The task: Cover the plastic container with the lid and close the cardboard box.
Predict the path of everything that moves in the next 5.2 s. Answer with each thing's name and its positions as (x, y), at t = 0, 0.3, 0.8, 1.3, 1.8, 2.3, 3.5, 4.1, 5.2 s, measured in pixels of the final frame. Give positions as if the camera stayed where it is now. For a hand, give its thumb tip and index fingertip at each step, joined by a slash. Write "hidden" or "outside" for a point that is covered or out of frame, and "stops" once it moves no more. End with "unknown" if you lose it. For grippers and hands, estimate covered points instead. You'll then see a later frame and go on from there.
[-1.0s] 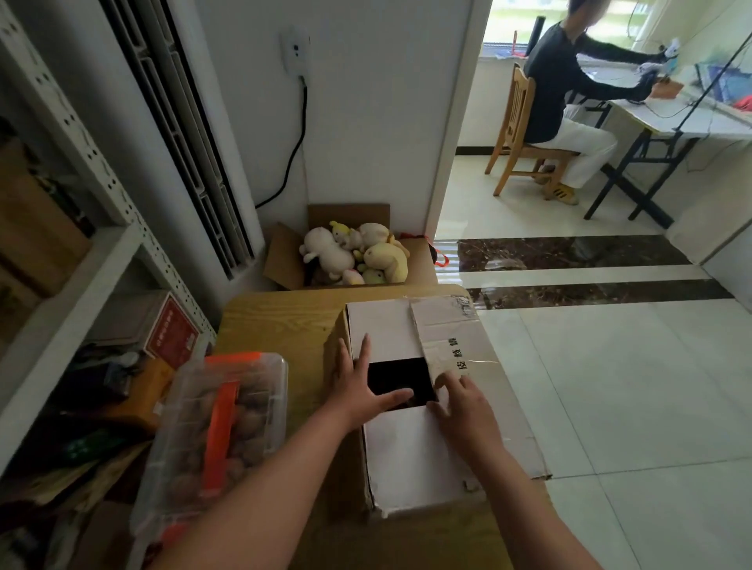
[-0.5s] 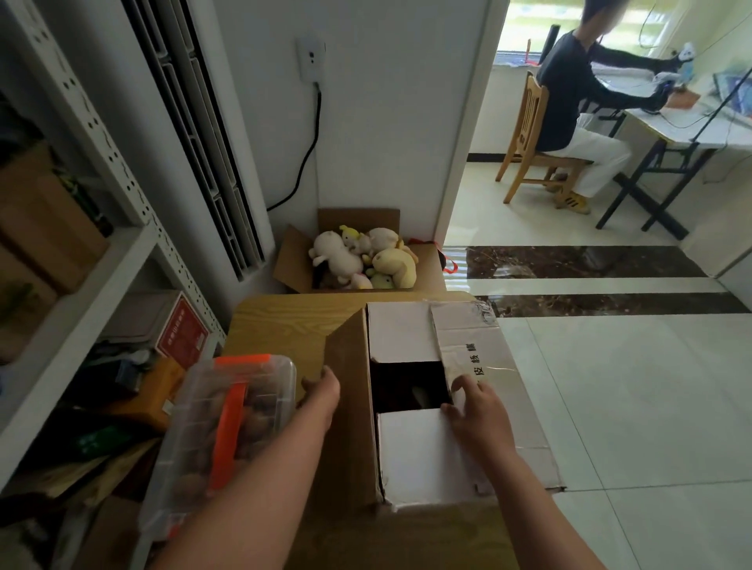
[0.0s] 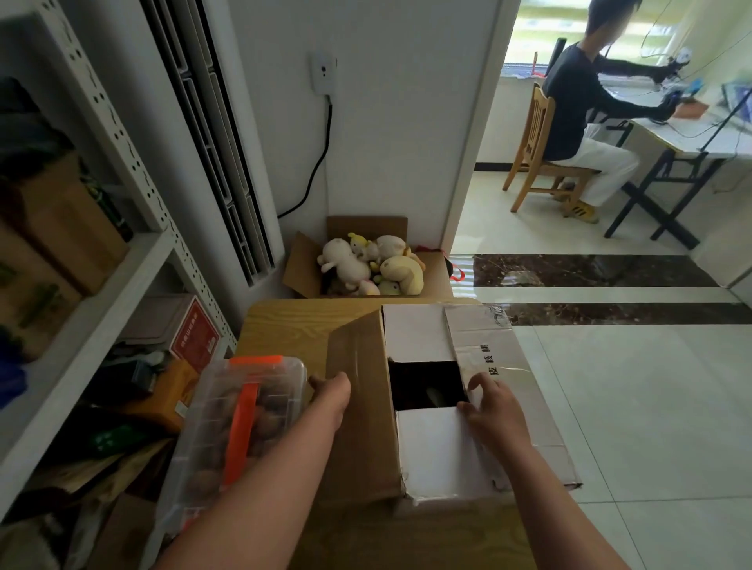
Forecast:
white cardboard box: (458, 402) (468, 395) (469, 395) (467, 396) (466, 394) (464, 392) (413, 395) stops
left hand: (338, 374)/(311, 380) (335, 368)/(333, 376) (352, 348)/(346, 356) (330, 345)/(326, 347) (351, 326)/(345, 328) (420, 311)/(417, 315) (414, 368)/(397, 346) (414, 403)/(405, 359) (426, 408)/(417, 368)
right hand: (460, 404)/(469, 392) (471, 398)/(482, 387) (471, 397)/(484, 386) (469, 400)/(483, 387) (468, 400)/(481, 385) (461, 396)/(504, 356) (415, 379)/(411, 390) (423, 368)/(422, 382) (435, 424)/(428, 400)

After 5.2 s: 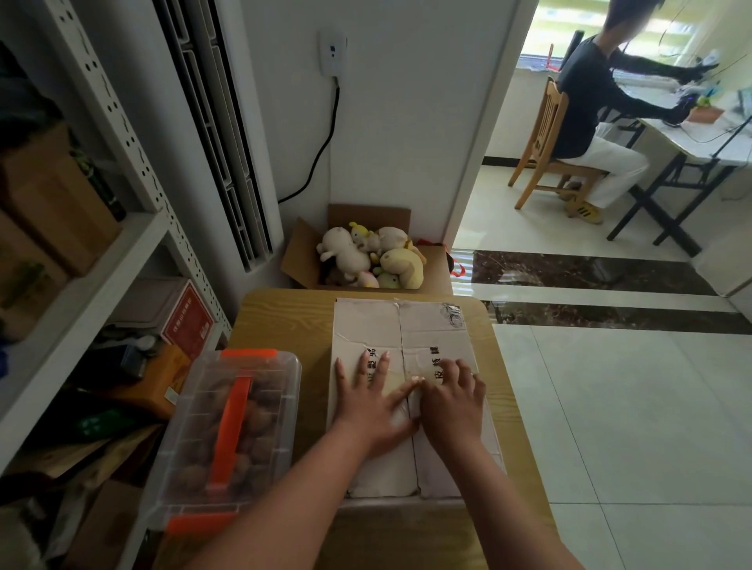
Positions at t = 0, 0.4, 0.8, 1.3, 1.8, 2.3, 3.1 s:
white cardboard box: (410, 397) (410, 396) (408, 397) (408, 396) (421, 394) (427, 399) (427, 399)
clear plastic container with orange handle: (228, 434) (228, 434) (232, 437) (232, 433) (278, 410) (286, 413) (285, 404)
left hand: (423, 412)/(416, 369) (393, 383)/(396, 348) (282, 368)/(234, 345) (254, 381)/(214, 359) (291, 363)/(259, 337) (283, 364)/(259, 344) (280, 362)/(262, 332)
right hand: (431, 427)/(425, 402) (396, 372)/(410, 357) (382, 383)/(408, 345) (389, 385)/(396, 349) (413, 378)/(454, 334) (419, 378)/(469, 340) (418, 373)/(462, 340)

